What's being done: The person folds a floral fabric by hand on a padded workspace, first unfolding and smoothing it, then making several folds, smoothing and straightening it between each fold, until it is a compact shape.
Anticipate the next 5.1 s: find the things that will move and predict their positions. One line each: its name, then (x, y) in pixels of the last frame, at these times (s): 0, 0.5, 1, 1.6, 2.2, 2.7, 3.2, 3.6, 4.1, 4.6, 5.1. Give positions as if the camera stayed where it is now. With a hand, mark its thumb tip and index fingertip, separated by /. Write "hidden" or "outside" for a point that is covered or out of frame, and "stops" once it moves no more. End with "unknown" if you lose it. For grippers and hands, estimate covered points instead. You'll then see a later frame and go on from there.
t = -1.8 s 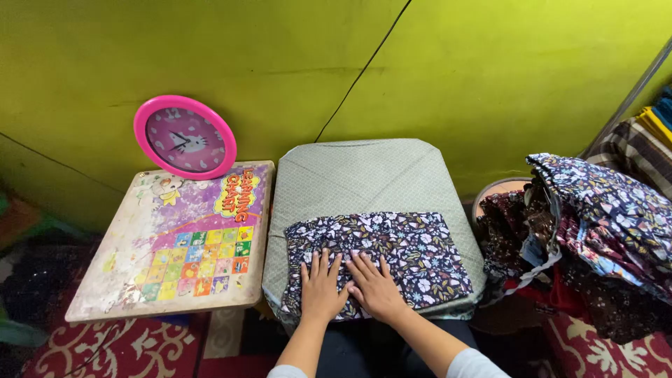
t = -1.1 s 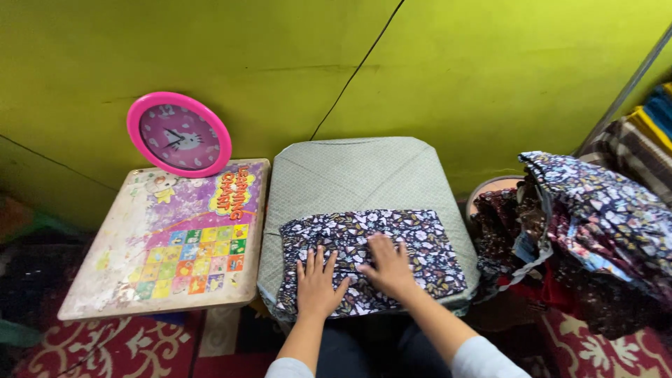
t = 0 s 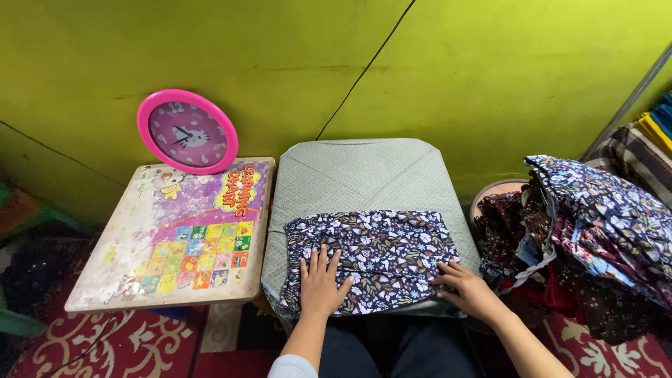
left hand: (352, 277)/(336, 251) (349, 250)/(334, 231) (338, 273)/(313, 243) (342, 282)/(319, 250) (343, 287)/(321, 253) (340, 283)/(320, 253) (323, 268)/(314, 245) (306, 263)/(286, 242) (337, 275)/(311, 244) (344, 290)/(319, 254) (344, 287)/(319, 252)
right hand: (440, 297)/(435, 285) (435, 251)/(430, 246) (352, 275)/(362, 245) (402, 262)/(416, 237) (392, 244)/(409, 219) (382, 279)/(393, 247) (315, 322)/(316, 271) (321, 295)/(312, 280) (489, 253)/(488, 240) (346, 295)/(359, 261) (411, 270)/(429, 244)

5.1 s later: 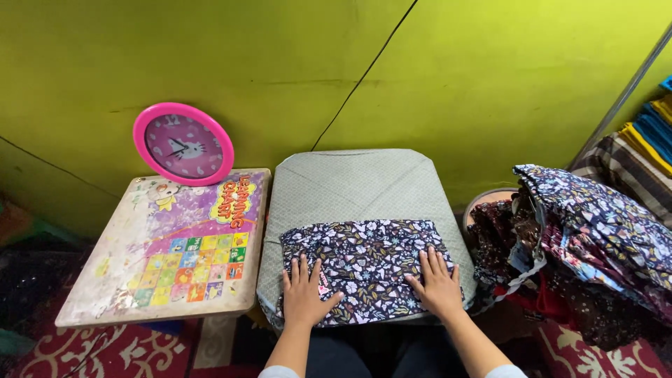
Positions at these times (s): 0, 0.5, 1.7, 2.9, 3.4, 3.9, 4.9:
navy floral garment: (368, 271) (368, 271) (380, 284) (378, 263) (368, 244) (370, 263) (365, 270)
left hand: (341, 295)/(315, 260) (342, 296)/(315, 262) (310, 261)/(313, 241) (306, 235)/(301, 224) (294, 270)/(304, 265) (290, 306)/(291, 299) (346, 287)/(328, 261)
right hand: (407, 277)/(424, 251) (349, 295)/(358, 260) (438, 273)/(435, 275) (453, 244)/(450, 218) (447, 264)/(443, 253) (458, 292)/(450, 284) (413, 272)/(433, 249)

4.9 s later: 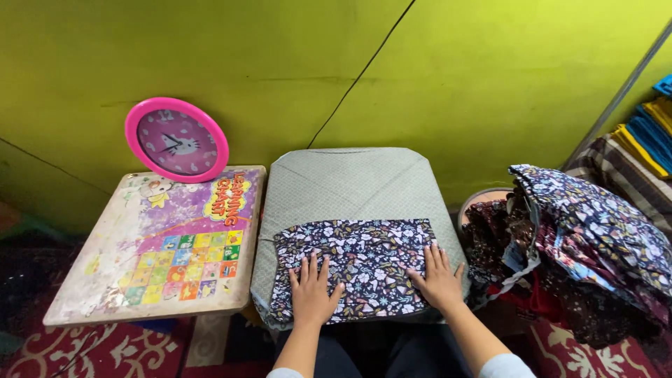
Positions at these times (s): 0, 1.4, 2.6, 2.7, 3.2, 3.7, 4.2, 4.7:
left hand: (341, 285)/(324, 259) (340, 284)/(323, 258) (336, 288)/(314, 257) (336, 288)/(314, 256) (341, 290)/(318, 257) (340, 291)/(318, 258) (324, 282)/(304, 252) (312, 272)/(296, 248)
right hand: (408, 270)/(428, 247) (424, 296)/(409, 287) (404, 268)/(417, 244) (396, 259)/(418, 248) (378, 258)/(391, 231) (353, 282)/(367, 252) (325, 305)/(328, 265) (319, 301)/(312, 286)

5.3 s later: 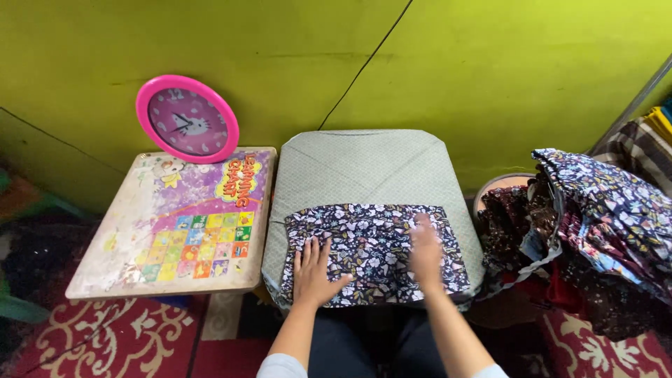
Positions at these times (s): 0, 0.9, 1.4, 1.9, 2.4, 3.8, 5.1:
left hand: (351, 278)/(328, 239) (352, 285)/(327, 246) (353, 285)/(327, 246) (342, 282)/(329, 245) (352, 285)/(327, 246) (303, 261)/(305, 249) (358, 278)/(346, 249)
right hand: (417, 235)/(414, 218) (416, 222)/(404, 215) (415, 221)/(415, 223) (338, 274)/(339, 249) (409, 242)/(428, 222) (475, 269)/(464, 252) (407, 263)/(423, 235)

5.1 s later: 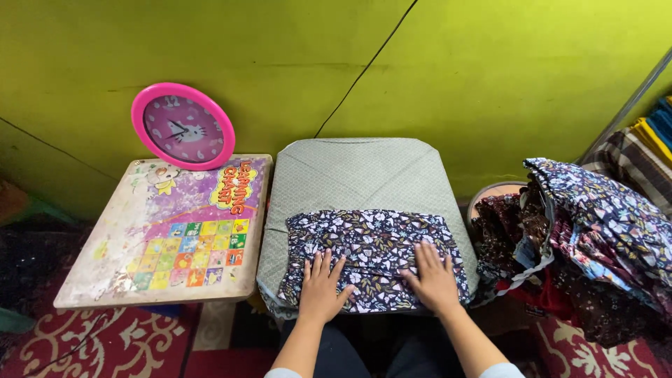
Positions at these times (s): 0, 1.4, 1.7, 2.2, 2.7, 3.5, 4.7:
left hand: (353, 286)/(341, 257) (353, 290)/(341, 261) (353, 290)/(341, 261) (353, 289)/(341, 259) (342, 264)/(328, 242) (346, 281)/(331, 252) (350, 285)/(333, 253)
right hand: (402, 270)/(417, 243) (436, 244)/(430, 223) (435, 236)/(430, 221) (438, 232)/(437, 229) (407, 243)/(412, 241) (340, 290)/(345, 256) (366, 248)/(381, 226)

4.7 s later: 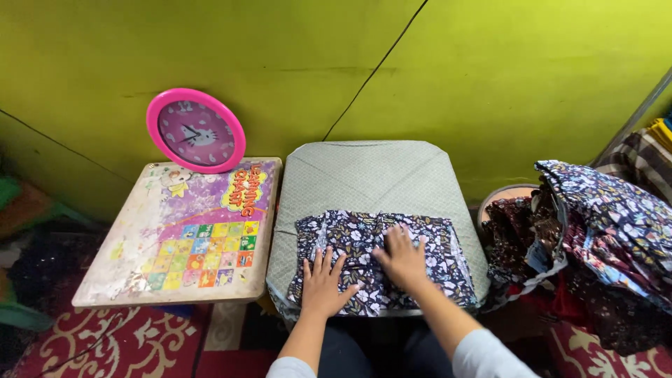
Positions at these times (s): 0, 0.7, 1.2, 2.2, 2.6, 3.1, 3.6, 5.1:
left hand: (357, 287)/(341, 254) (324, 264)/(307, 242) (322, 263)/(306, 241) (350, 285)/(334, 251) (350, 289)/(334, 253) stops
right hand: (374, 250)/(389, 228) (326, 286)/(330, 250) (326, 277)/(335, 261) (457, 268)/(468, 244) (451, 259)/(463, 240) (462, 272)/(465, 249) (342, 284)/(346, 255) (427, 232)/(421, 220)

